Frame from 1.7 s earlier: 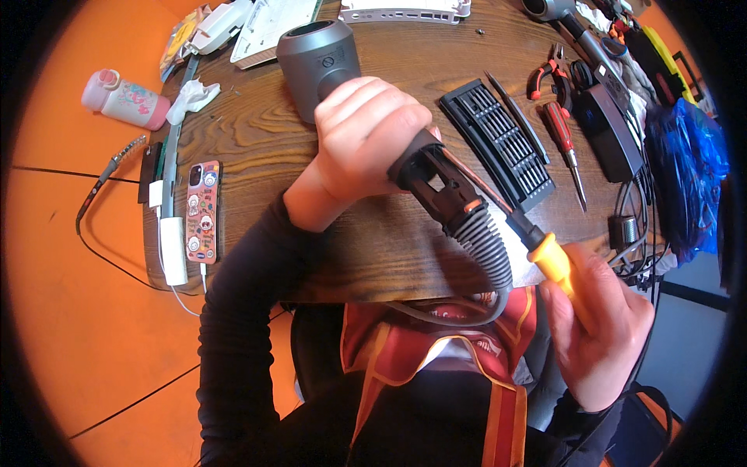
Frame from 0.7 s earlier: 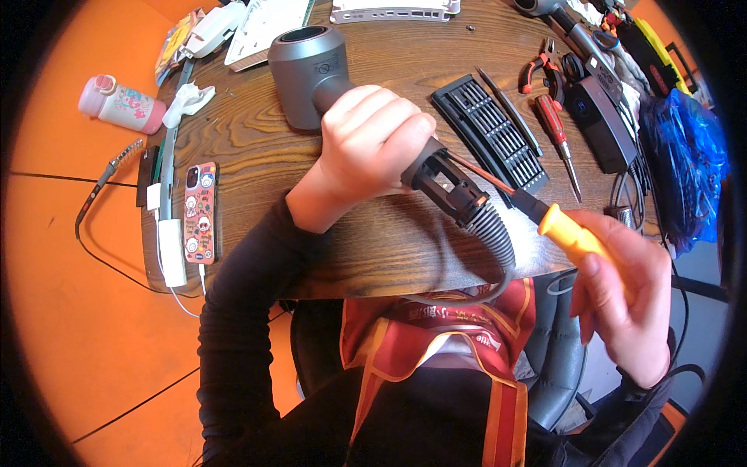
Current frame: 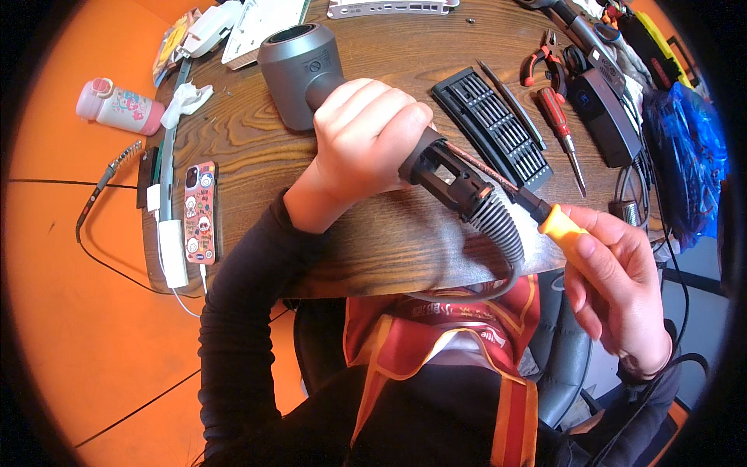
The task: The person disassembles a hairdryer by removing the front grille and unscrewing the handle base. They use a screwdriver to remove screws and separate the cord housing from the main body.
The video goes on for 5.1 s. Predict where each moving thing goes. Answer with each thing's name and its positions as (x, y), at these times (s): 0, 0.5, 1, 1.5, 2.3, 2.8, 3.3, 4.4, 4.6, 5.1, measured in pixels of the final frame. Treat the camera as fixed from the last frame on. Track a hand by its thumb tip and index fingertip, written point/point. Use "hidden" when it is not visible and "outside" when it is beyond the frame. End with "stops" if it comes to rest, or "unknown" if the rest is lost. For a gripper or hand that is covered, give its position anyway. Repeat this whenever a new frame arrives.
grey hairdryer with open handle base: (350, 114) (348, 113) (352, 117) (349, 116) (350, 117) (351, 120) (346, 114) (302, 112) (302, 111) (310, 121)
yellow-handled screwdriver: (549, 218) (552, 213) (558, 214) (561, 212) (561, 215) (558, 218) (544, 204) (577, 135) (482, 151) (441, 147)
left hand: (435, 136)/(420, 113) (429, 130)/(417, 108) (430, 130)/(420, 112) (428, 127)/(420, 112) (430, 129)/(420, 116) (429, 133)/(419, 122) (422, 127)/(410, 114) (369, 106)/(353, 105) (371, 108)/(351, 105) (364, 120)/(358, 115)
right hand: (584, 235)/(551, 210) (565, 282)/(556, 208) (577, 252)/(569, 196) (586, 258)/(577, 192) (591, 216)/(566, 216) (593, 200)/(566, 221) (580, 254)/(559, 205) (574, 165)/(575, 130) (489, 195)/(479, 155) (525, 144)/(527, 123)

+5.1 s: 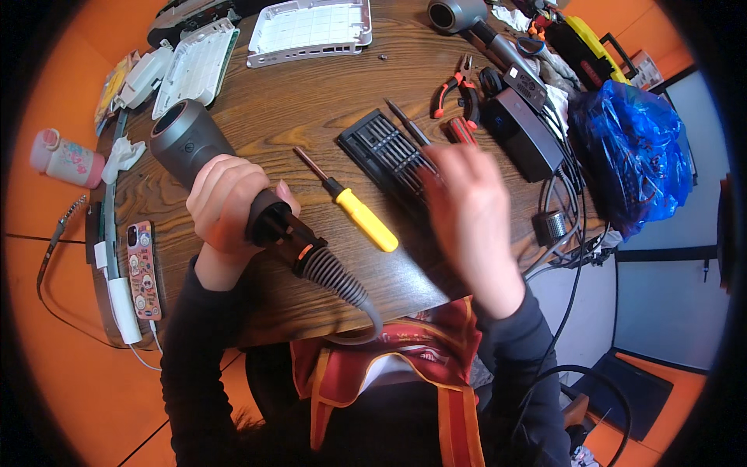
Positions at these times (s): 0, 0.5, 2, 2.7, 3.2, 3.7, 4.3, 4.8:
grey hairdryer with open handle base: (224, 187) (229, 187) (235, 186) (237, 186) (244, 186) (240, 187) (245, 186) (231, 181)
slim dark precision screwdriver: (413, 131) (419, 138) (351, 232) (350, 238) (362, 231) (354, 229) (376, 231) (367, 209)
left hand: (273, 179)/(265, 178) (285, 181)/(273, 181) (311, 185)/(289, 171) (307, 181)/(289, 172) (310, 176)/(294, 178) (310, 181)/(291, 176) (311, 179)/(297, 179) (304, 177)/(279, 171)
right hand: (435, 178)/(434, 158) (435, 151)/(441, 144) (408, 232)/(383, 218) (403, 232)/(371, 197) (390, 217)/(370, 191) (420, 237)/(366, 208) (387, 231)/(375, 221) (402, 220)/(363, 203)

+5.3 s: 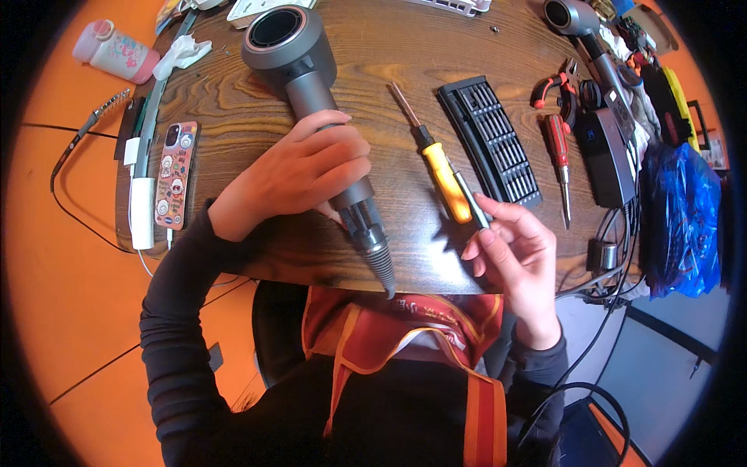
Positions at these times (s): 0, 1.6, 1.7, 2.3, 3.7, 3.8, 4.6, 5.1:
grey hairdryer with open handle base: (317, 117) (269, 146) stops
slim dark precision screwdriver: (475, 210) (483, 248) (482, 252) (478, 289) (497, 299) (497, 297) (496, 295) (489, 289)
small screwdriver bit: hidden (461, 129) (461, 128) (463, 104) hidden hidden hidden hidden
left hand: (347, 195)/(362, 166) (443, 111)/(438, 108) (445, 111)/(441, 108) (457, 90)/(446, 96) (419, 142)/(465, 120) (423, 147)/(465, 124) (427, 109)/(437, 82) (446, 121)/(455, 104)
right hand: (479, 233)/(472, 198) (471, 268)/(475, 240) (472, 273)/(472, 246) (474, 313)/(473, 287) (502, 323)/(477, 307) (499, 320)/(478, 304) (486, 317)/(479, 299) (479, 303)/(479, 285)

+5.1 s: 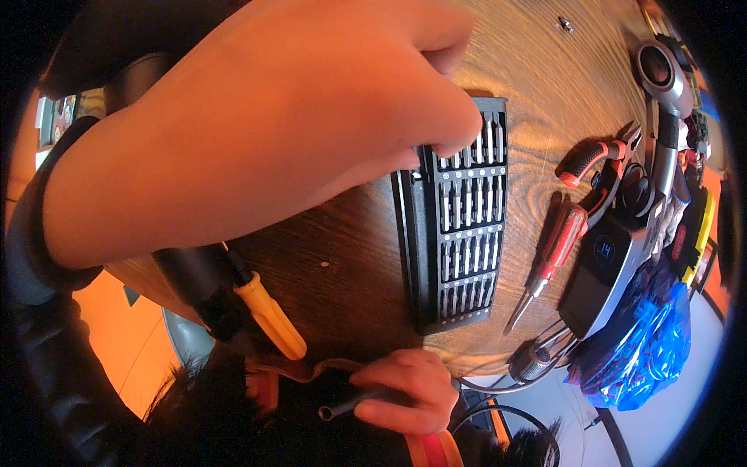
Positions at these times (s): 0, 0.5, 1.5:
black screwdriver bit case: (455, 218) (455, 218) (468, 274)
left hand: (395, 157)/(426, 136) (440, 173)/(451, 144) (455, 196)/(466, 169)
right hand: (348, 401)/(343, 404) (342, 400)/(337, 403) (354, 393)/(350, 383)

